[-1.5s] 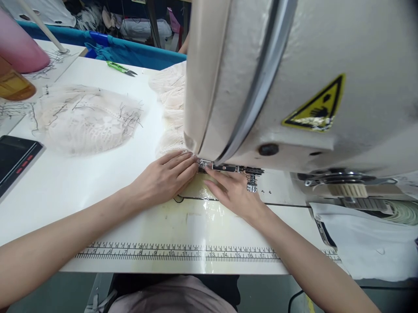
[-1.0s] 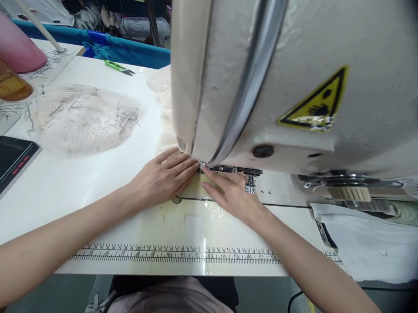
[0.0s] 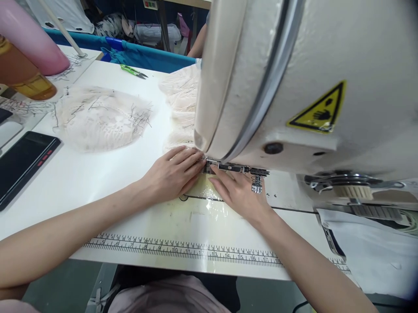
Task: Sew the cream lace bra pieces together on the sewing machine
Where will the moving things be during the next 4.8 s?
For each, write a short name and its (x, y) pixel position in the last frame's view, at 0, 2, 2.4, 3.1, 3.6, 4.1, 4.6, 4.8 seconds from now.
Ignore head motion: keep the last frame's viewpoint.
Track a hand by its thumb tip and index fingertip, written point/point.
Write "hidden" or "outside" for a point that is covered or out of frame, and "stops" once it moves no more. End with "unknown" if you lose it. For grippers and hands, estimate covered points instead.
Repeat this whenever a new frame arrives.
cream lace bra piece: (103, 120) hidden (186, 208) (193, 200) (193, 200) (192, 199) (187, 185) (190, 185)

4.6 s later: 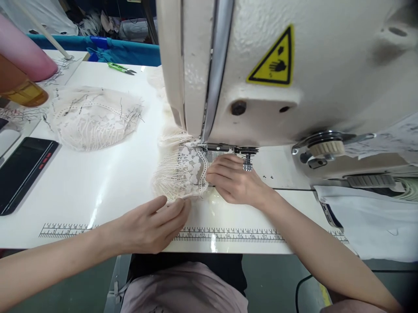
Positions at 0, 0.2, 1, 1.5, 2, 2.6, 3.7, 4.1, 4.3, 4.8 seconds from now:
cream lace bra piece: (183, 172) (185, 171) (187, 163) (188, 161) (189, 158) (186, 156) (186, 152) (185, 150) stops
left hand: (179, 220)/(186, 214) (171, 204)/(183, 201) (195, 177)/(189, 186) (196, 182)/(201, 174) (197, 179)/(203, 171) (186, 172)/(195, 171) (191, 171)/(201, 158) (194, 171)/(205, 160) (194, 170)/(204, 158) (190, 169)/(201, 162)
right hand: (219, 176)/(211, 184) (219, 181)/(207, 181) (211, 179)/(205, 179) (211, 176)/(206, 178) (214, 173)/(207, 175) (206, 178)/(198, 178) unknown

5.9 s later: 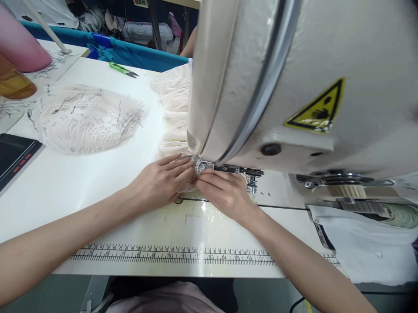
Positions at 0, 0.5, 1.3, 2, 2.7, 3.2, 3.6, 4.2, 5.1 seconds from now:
cream lace bra piece: (184, 158) (184, 158) (185, 157) (184, 156) (182, 152) (179, 150) (179, 147) (179, 146) (176, 145)
left hand: (182, 179)/(193, 176) (184, 180)/(194, 171) (195, 184)/(201, 171) (189, 183)/(204, 176) (189, 180)/(199, 173) (195, 181)/(199, 170) stops
right hand: (207, 182)/(198, 184) (210, 181)/(201, 185) (211, 179)/(207, 179) (212, 178)/(203, 176) (209, 180)/(201, 182) (212, 179)/(201, 179) (212, 177)/(202, 178) (208, 175)/(204, 169) (202, 188)/(200, 171)

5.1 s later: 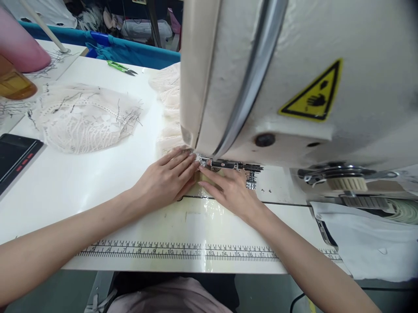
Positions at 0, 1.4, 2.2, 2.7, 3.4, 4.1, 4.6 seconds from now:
cream lace bra piece: (174, 142) (178, 134) stops
cream lace bra piece: (88, 117) (88, 117) (179, 222) (185, 211) (186, 189) (186, 187) (181, 181)
left hand: (197, 178)/(199, 165) (178, 118)/(186, 109) (183, 225)/(193, 209) (192, 195)/(200, 178) (196, 179)/(204, 167) (193, 178)/(204, 167) (170, 236)/(188, 203)
right hand: (202, 185)/(200, 168) (231, 172)/(208, 162) (214, 178)/(201, 171) (216, 185)/(204, 187) (216, 178)/(205, 174) (217, 178)/(205, 175) (220, 177)/(203, 178)

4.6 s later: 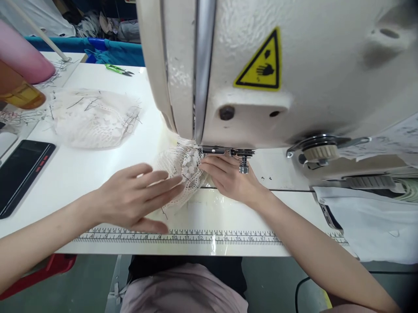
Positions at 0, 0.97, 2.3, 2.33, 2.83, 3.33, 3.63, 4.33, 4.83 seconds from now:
cream lace bra piece: (180, 172) (187, 162) (190, 165) (190, 165) (192, 164) (187, 161) (185, 161) (187, 157) (187, 154)
left hand: (173, 222)/(188, 192) (180, 161)/(186, 171) (188, 170)/(202, 160) (189, 170)/(202, 160) (189, 170)/(203, 159) (184, 169)/(198, 162) (182, 167)/(198, 161) (187, 174)/(195, 160) (188, 173)/(197, 158)
right hand: (218, 167)/(201, 169) (207, 172)/(198, 175) unknown

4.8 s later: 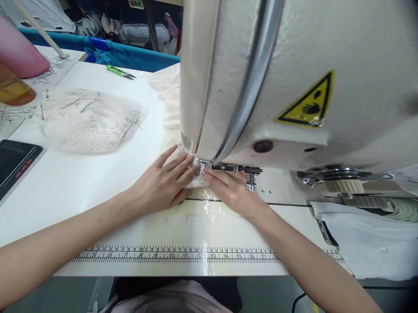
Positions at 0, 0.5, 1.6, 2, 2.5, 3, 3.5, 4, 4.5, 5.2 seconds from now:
left hand: (189, 184)/(198, 169) (190, 183)/(200, 170) (182, 183)/(182, 187) (191, 188)/(186, 191) (187, 193)/(201, 174) (184, 190)/(202, 173) (188, 190)/(202, 171) (186, 189)/(201, 171) (188, 190)/(204, 172) (190, 181)/(194, 178)
right hand: (214, 179)/(204, 176) (214, 175)/(205, 173) (201, 188)/(196, 192) (195, 195)/(192, 201) (195, 199)/(192, 201) (194, 199)/(191, 201) (202, 193)/(195, 196) (209, 188)/(200, 192) (215, 182)/(205, 184) (209, 185)/(198, 186)

